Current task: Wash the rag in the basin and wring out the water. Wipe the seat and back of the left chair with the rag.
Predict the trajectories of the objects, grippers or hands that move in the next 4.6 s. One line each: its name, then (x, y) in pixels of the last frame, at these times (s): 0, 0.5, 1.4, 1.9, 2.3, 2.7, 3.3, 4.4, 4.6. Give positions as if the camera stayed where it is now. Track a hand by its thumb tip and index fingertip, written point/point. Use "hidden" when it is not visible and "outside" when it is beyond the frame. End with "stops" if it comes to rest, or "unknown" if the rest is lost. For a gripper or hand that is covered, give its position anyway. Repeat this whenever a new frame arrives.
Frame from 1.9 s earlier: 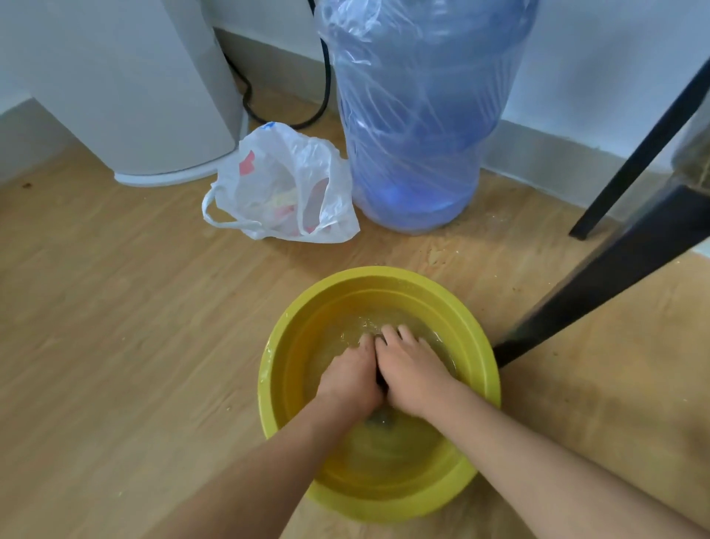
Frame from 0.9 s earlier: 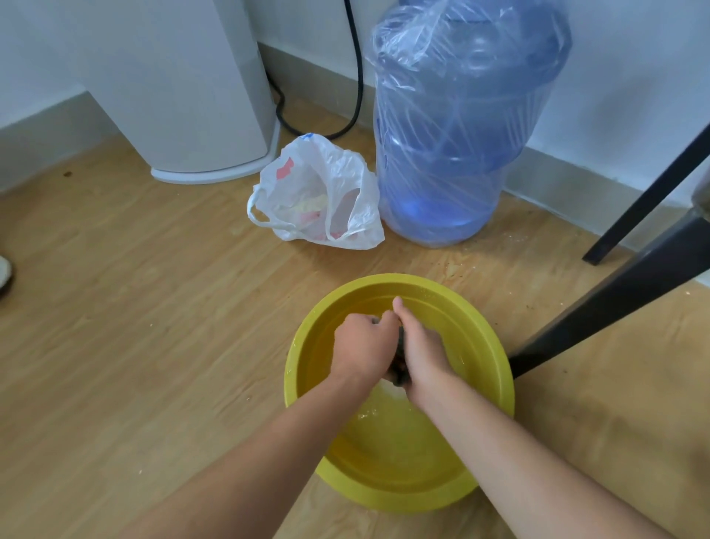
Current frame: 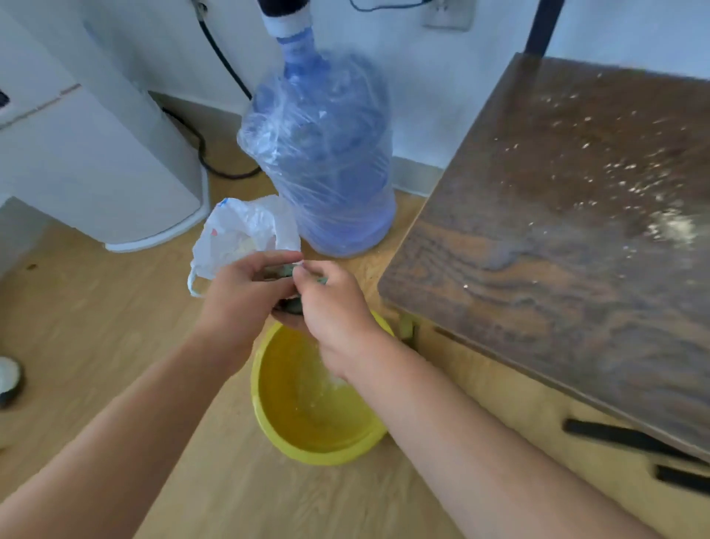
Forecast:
green rag: (288, 287) outside outside (542, 75) outside (529, 88) (471, 115) outside outside
left hand: (297, 286)/(303, 260) (464, 61)/(468, 61) (453, 107)/(462, 114) (453, 127)/(477, 125) (438, 154)/(460, 153) (388, 138)/(396, 158) (377, 130)/(397, 140) (380, 184)/(389, 193) (393, 215)/(408, 220)
right hand: (297, 267)/(295, 263) outside outside (538, 127)/(539, 115) outside (562, 122)/(566, 108) (456, 152)/(446, 151) outside outside

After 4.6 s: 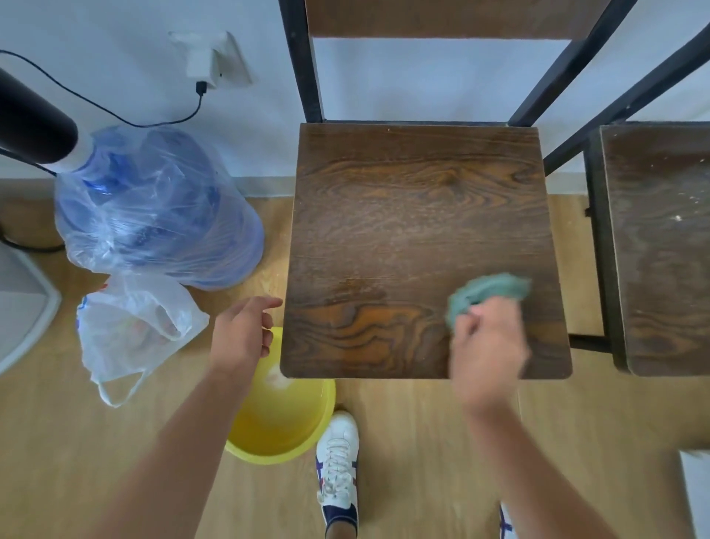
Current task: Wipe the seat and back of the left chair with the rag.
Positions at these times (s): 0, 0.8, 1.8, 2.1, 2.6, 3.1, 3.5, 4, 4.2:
green rag: (484, 295) (606, 333) (495, 218) (543, 183) (412, 110) (376, 166) outside outside outside
left hand: (266, 304)/(279, 303) (282, 285)/(281, 285) (289, 259)/(285, 250) (299, 259)/(290, 244) (299, 235)/(293, 234) (241, 196)/(234, 194) outside outside outside
right hand: (477, 319)/(472, 320) (596, 354)/(599, 353) (504, 264)/(504, 259) (553, 217)/(550, 207) (400, 125)/(396, 125) (394, 136)/(388, 131) outside outside outside

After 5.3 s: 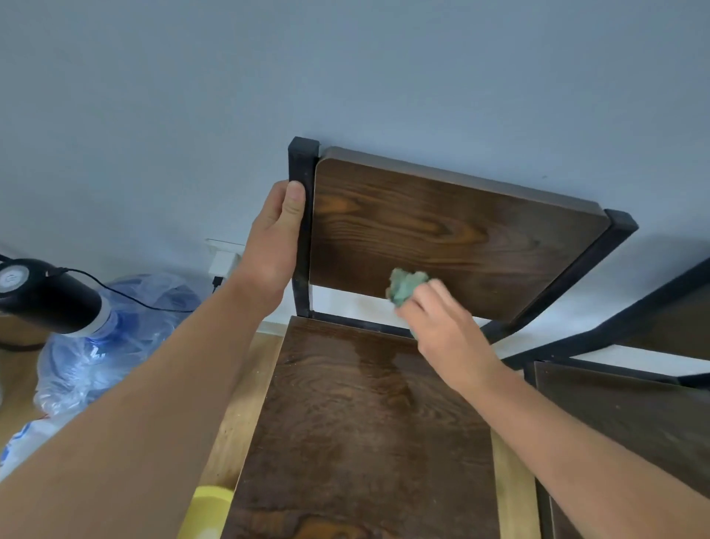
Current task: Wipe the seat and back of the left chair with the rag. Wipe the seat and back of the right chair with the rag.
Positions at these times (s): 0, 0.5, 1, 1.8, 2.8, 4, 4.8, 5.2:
green rag: (405, 287) (451, 290) (522, 322) (422, 184) hidden (282, 359) (548, 420) (606, 445)
left hand: (292, 180)/(314, 197) (297, 179)/(321, 194) (296, 179)/(330, 186) (298, 178)/(325, 192) (301, 180)/(324, 191) (213, 381)/(221, 360) (293, 401)/(295, 383) (485, 436)/(494, 430)
right hand: (421, 314)/(412, 304) (474, 309)/(462, 301) (547, 343)/(527, 331) (447, 189)/(428, 193) (312, 298)/(298, 300) (272, 392)/(262, 373) (571, 418)/(575, 401) (645, 436)/(654, 429)

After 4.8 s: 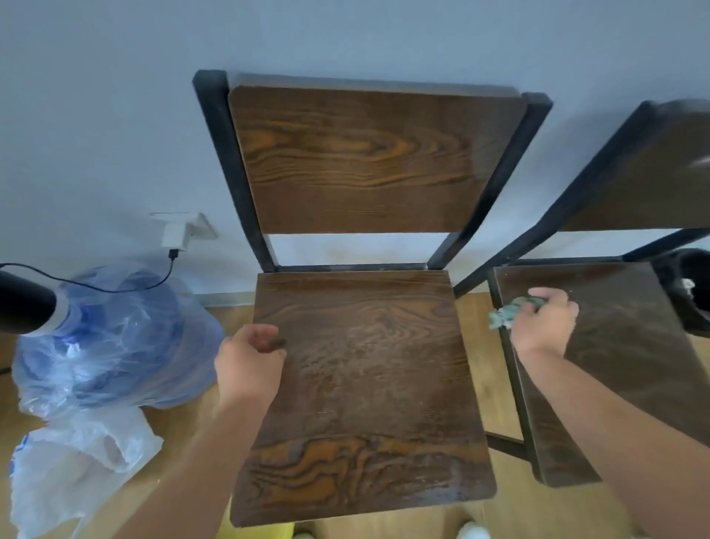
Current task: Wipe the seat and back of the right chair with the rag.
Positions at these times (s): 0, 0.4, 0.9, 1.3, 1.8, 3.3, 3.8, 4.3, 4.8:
green rag: (513, 312) (564, 323) (700, 355) (589, 369) (618, 387) outside (559, 455) (690, 443) (568, 452)
left hand: (277, 345)/(276, 329) (458, 337)/(466, 331) (526, 332)/(499, 317) (505, 336)/(519, 341) (512, 343)/(497, 338) (511, 360)/(496, 363) (502, 358)/(483, 357) (503, 360)/(486, 362) (503, 355)/(488, 361)
right hand: (531, 305)/(533, 291) (595, 307)/(604, 300) outside (589, 392)/(587, 374) (632, 414)/(632, 401) outside (558, 479)/(557, 478) (706, 465)/(696, 455) (557, 484)/(557, 476)

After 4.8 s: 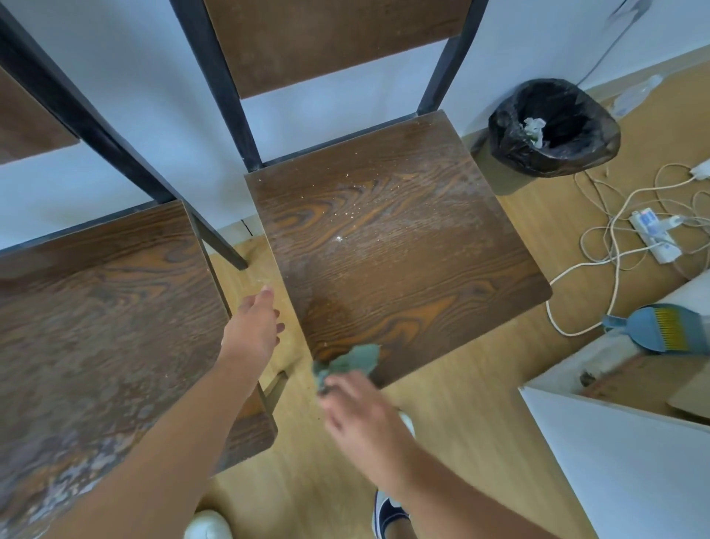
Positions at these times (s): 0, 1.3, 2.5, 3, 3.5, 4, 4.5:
green rag: (347, 365) (320, 358) (442, 219) (365, 186) (325, 181) (438, 126) (314, 149)
left hand: (262, 283)/(270, 292) (289, 297)/(290, 295) (287, 280)/(278, 267) (283, 278)/(278, 264) (287, 282)/(287, 282) stops
right hand: (336, 404)/(330, 398) (338, 375)/(325, 368) (465, 215)/(457, 205) (364, 203)/(365, 191) (356, 199)/(345, 194) (437, 137)/(438, 129) (340, 163)/(327, 160)

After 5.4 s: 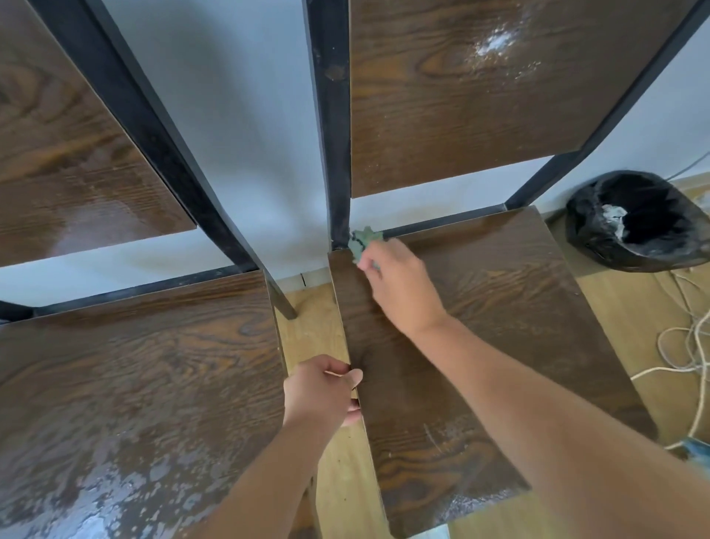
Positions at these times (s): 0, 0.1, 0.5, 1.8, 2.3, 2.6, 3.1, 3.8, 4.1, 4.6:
green rag: (365, 243) (422, 242) (606, 298) (558, 441) (529, 441) (646, 377) (576, 208) (410, 85) outside (557, 84)
left hand: (355, 371)/(352, 372) (354, 370)/(351, 373) (356, 370)/(352, 371) (357, 426)/(365, 444) (376, 450)/(358, 424) (384, 423)/(354, 409) (367, 103)/(323, 102) outside/(344, 2) outside/(349, 22) outside
right hand: (372, 266)/(371, 266) (430, 261)/(430, 261) (611, 310)/(607, 306) (586, 475)/(580, 479) (565, 475)/(553, 477) (673, 378)/(664, 373) (593, 186)/(604, 181) (394, 112)/(380, 113) (445, 6)/(436, 22) (540, 105)/(543, 83)

